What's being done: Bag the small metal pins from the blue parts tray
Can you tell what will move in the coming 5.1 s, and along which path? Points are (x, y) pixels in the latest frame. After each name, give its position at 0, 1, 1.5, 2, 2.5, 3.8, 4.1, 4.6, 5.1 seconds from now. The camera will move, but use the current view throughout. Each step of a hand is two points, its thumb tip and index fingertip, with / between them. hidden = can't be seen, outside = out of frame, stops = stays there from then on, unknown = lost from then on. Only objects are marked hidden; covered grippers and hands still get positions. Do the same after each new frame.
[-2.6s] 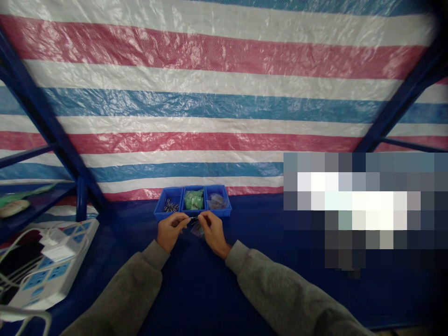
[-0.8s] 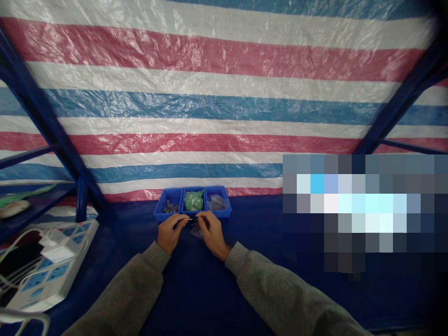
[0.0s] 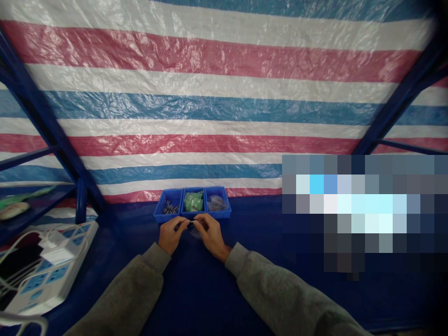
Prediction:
small clear plastic bag: (196, 233) (196, 233) (196, 233) (196, 233) (196, 233) (196, 233) (197, 231) (196, 226) (192, 223)
right hand: (197, 222)/(195, 222) (197, 222)/(193, 225) (200, 219)/(194, 222) (198, 222)/(193, 221) (199, 220)/(195, 226) (201, 227)/(198, 223) (197, 231)/(200, 224) (199, 223)/(195, 220) (196, 223)/(194, 219)

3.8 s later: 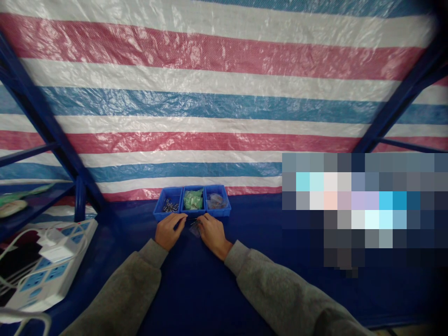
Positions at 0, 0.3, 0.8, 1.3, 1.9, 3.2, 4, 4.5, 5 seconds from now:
small clear plastic bag: (195, 231) (196, 230) (195, 225) (192, 221) (191, 224) (192, 222) (193, 226) (191, 221) (192, 220)
left hand: (185, 221)/(189, 218) (186, 222)/(189, 218) (186, 220)/(189, 215) (189, 223)/(191, 221) (189, 220)/(184, 214) (190, 221)/(190, 217) (191, 226)/(191, 227) (190, 220)/(187, 211) (191, 222)/(191, 223)

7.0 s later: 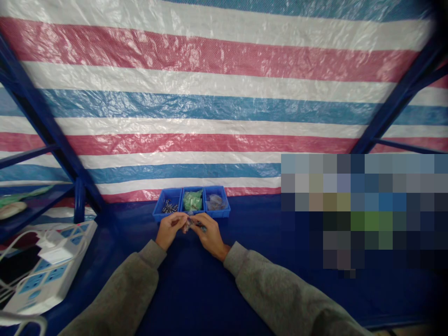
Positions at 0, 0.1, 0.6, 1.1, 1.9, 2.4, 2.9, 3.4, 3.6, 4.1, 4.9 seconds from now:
small bag of green parts: hidden hidden hidden (203, 235) (199, 231) (192, 218) (189, 222) stops
right hand: (194, 224)/(189, 221) (194, 223)/(191, 222) (198, 222)/(192, 216) (202, 213)/(199, 215) (198, 236)/(205, 233) (195, 220)/(191, 219) (194, 222)/(193, 221) (197, 221)/(194, 222) (199, 221)/(195, 213) (196, 222)/(193, 221) (200, 221)/(191, 220)

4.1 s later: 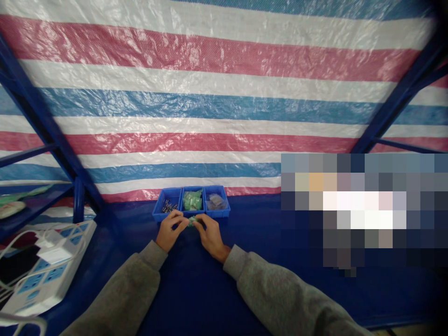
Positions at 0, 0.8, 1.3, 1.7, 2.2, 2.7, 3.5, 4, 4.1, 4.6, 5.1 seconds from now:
small bag of green parts: (191, 221) (190, 223) (190, 220) (190, 219) (190, 218) (190, 221) (188, 217) (190, 220) (191, 219) (194, 200) (196, 198)
left hand: (188, 222)/(189, 224) (187, 220)/(184, 213) (191, 225)/(191, 220) (188, 221)/(182, 213) (187, 221)/(188, 219) (187, 219)/(184, 216) (187, 220)/(183, 212) (189, 224)/(188, 221) (187, 221)/(187, 217) (195, 198)/(194, 198) (199, 200)/(198, 202)
right hand: (196, 222)/(193, 221) (200, 221)/(191, 219) (198, 219)/(195, 220) (202, 219)/(195, 213) (198, 220)/(196, 220) (200, 222)/(192, 217) (200, 219)/(198, 212) (200, 218)/(198, 221) stops

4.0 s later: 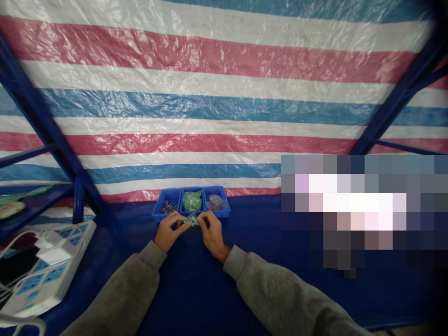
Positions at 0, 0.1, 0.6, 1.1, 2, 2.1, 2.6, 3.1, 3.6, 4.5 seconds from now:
small bag of green parts: (190, 220) (191, 220) (194, 201) stops
left hand: (189, 225)/(188, 222) (187, 221)/(187, 218) (195, 199)/(194, 199) (199, 201)/(198, 202) (195, 224)/(190, 224) (195, 226)/(189, 226) (190, 225)/(187, 227) (190, 223)/(191, 224) (185, 219)/(184, 219) (187, 220)/(186, 221)

